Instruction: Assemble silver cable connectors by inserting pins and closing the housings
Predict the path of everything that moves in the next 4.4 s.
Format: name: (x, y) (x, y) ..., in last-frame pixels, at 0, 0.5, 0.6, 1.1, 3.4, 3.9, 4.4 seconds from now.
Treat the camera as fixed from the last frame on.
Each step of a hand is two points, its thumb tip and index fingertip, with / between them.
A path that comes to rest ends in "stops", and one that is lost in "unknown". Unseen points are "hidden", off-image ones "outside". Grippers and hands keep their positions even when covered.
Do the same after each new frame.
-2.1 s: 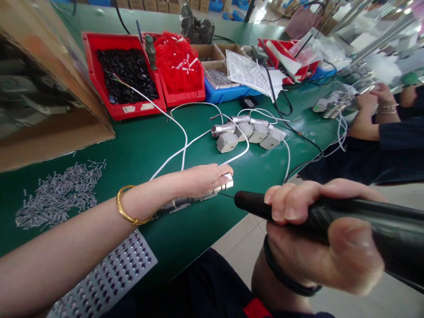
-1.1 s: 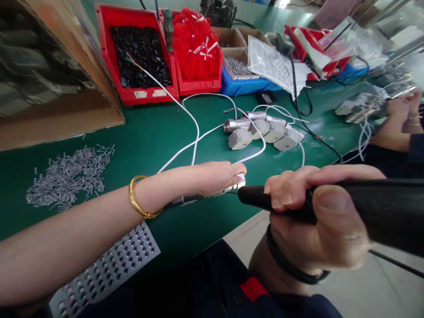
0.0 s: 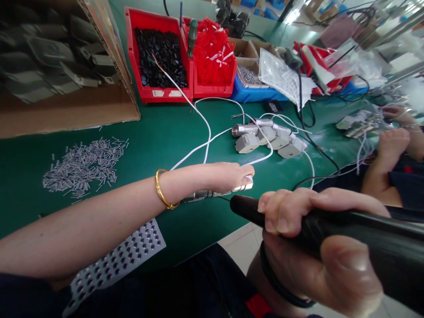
bunch of three silver connectors with grey housings: (212, 193) (210, 192) (208, 191) (200, 191) hidden hidden (185, 193)
left hand: (253, 182)/(248, 182) (254, 182)/(250, 182) (253, 182)/(253, 180) (218, 194)/(218, 182) unknown
right hand: (354, 221)/(327, 204) (297, 226)/(302, 207) unknown

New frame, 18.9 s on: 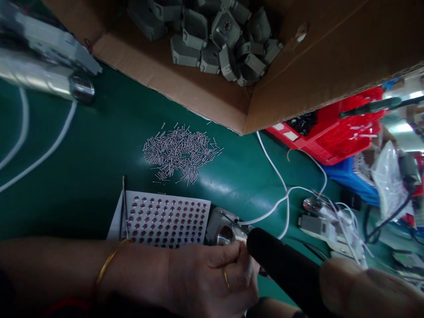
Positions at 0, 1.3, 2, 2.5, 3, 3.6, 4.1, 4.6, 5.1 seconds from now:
black electric screwdriver: hidden hidden hidden outside outside (402, 162) stops
bunch of three silver connectors with grey housings: (229, 234) (226, 233) hidden hidden hidden outside (300, 265) (290, 228) (299, 224)

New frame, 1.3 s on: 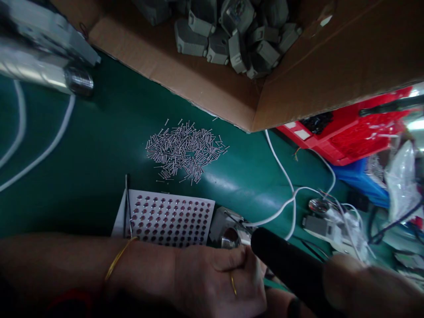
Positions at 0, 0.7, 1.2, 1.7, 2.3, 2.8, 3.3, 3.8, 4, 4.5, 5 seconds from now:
black electric screwdriver: hidden hidden outside outside (423, 164) stops
bunch of three silver connectors with grey housings: (232, 235) hidden hidden hidden outside (307, 270) (297, 231) (307, 227) (305, 225) (303, 210) (326, 226)

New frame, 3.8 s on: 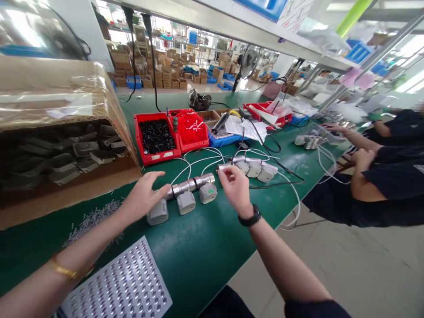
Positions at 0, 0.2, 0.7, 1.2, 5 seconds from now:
bunch of three silver connectors with grey housings: (184, 194) (185, 194) (193, 186) (219, 178) hidden
left hand: (170, 186)/(165, 175) (168, 212)/(161, 184) (187, 200)/(181, 182) (213, 192)/(211, 176) outside
right hand: (214, 173)/(216, 170) (202, 205)/(213, 181) (205, 194)/(210, 183) (235, 186)/(236, 177) (51, 315)/outside

